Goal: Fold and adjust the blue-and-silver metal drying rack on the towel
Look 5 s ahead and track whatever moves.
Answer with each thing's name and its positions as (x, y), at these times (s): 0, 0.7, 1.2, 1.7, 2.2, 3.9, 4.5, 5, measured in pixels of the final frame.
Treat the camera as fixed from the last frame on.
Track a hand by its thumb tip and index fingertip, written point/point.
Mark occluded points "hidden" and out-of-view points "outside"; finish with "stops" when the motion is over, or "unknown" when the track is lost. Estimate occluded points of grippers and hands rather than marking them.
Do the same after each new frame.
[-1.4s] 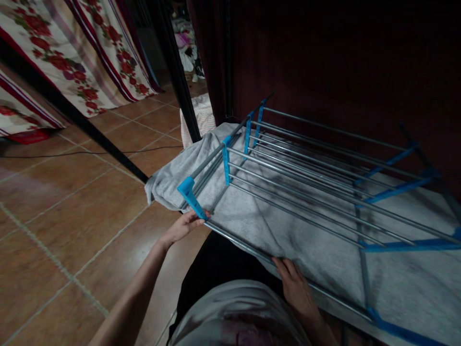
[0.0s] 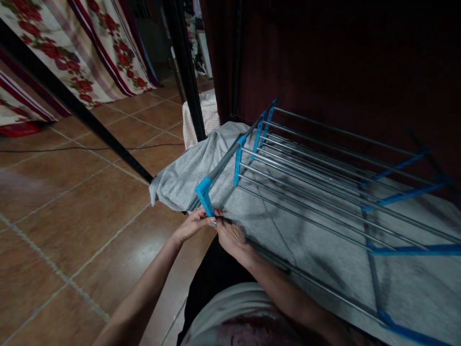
blue-and-silver metal drying rack: (311, 203) (313, 204) (314, 204) (314, 204) (310, 203) (307, 195) stops
left hand: (215, 221)/(218, 216) (217, 227)/(219, 207) (219, 224)/(219, 206) (219, 223)/(219, 206) (218, 224)/(219, 206) (237, 188)/(237, 187) stops
right hand: (218, 226)/(216, 225) (223, 226)/(218, 223) (220, 226)/(216, 225) (220, 226)/(218, 226) (220, 226)/(218, 226) (261, 198)/(258, 197) stops

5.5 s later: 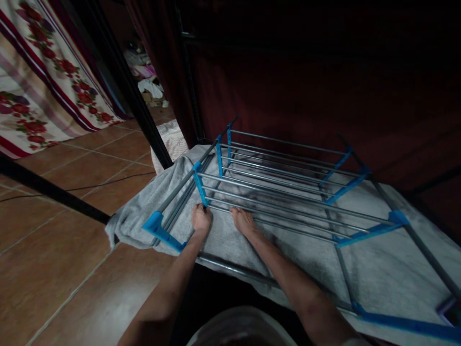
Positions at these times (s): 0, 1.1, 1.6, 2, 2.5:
left hand: (207, 209)/(209, 209) (184, 248)/(184, 241) (185, 237)/(184, 232) (186, 237)/(185, 231) (163, 240)/(167, 228)

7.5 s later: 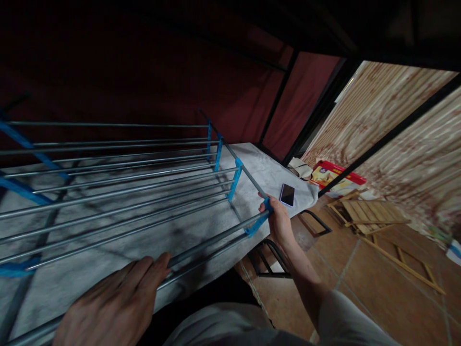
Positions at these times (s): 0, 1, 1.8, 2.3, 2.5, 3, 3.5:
blue-and-silver metal drying rack: (137, 192) (102, 242) (129, 223) (110, 232) (100, 237) (103, 234) (106, 234)
silver metal rod: (155, 269) (160, 276) (135, 298) (140, 286) stops
left hand: (150, 278)/(172, 260) (122, 314)/(114, 291) unknown
right hand: (272, 198)/(260, 197) (201, 260)/(182, 255) outside unknown

